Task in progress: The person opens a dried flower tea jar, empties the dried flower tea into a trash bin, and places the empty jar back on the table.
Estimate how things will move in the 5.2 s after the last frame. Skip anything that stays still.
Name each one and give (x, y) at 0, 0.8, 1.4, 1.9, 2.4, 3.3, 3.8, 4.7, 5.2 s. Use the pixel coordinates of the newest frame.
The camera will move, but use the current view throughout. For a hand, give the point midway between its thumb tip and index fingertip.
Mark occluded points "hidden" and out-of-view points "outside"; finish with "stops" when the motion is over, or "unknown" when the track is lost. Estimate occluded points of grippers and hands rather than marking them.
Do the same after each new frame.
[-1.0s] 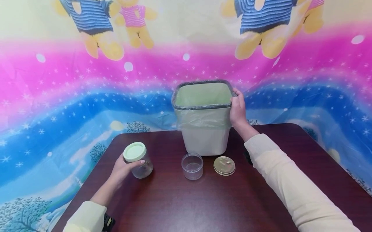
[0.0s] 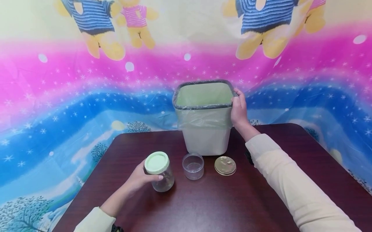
clear glass tea jar: (162, 178) (178, 187) (189, 192) (198, 193) (202, 192) (204, 191) stops
light green jar lid: (157, 162) (175, 170) (186, 175) (197, 176) (201, 175) (204, 175) stops
left hand: (161, 167) (179, 175) (191, 180) (202, 181) (206, 180) (209, 181) stops
right hand: (237, 93) (237, 92) (236, 92) (240, 92) (241, 105) (210, 167) (205, 176) (202, 178) (206, 177)

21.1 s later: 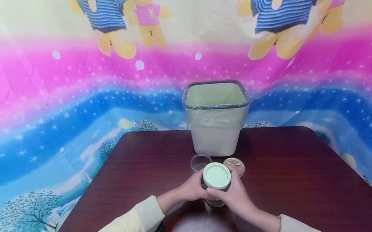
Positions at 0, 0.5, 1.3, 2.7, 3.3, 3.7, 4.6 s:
light green jar lid: (217, 175) (217, 175) (217, 175) (217, 175) (217, 173) (222, 168) (238, 165)
right hand: (218, 177) (217, 177) (219, 177) (217, 176) (216, 174) (221, 169) (239, 164)

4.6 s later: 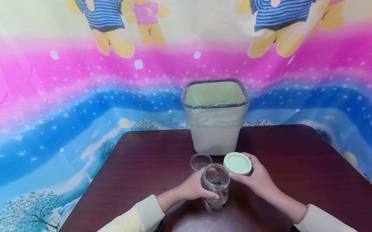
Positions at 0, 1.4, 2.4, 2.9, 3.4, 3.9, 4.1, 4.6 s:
light green jar lid: (238, 164) (240, 179) (238, 184) (238, 186) stops
right hand: (238, 163) (240, 181) (240, 188) (240, 190) (241, 191) (241, 185) (241, 181) (242, 158)

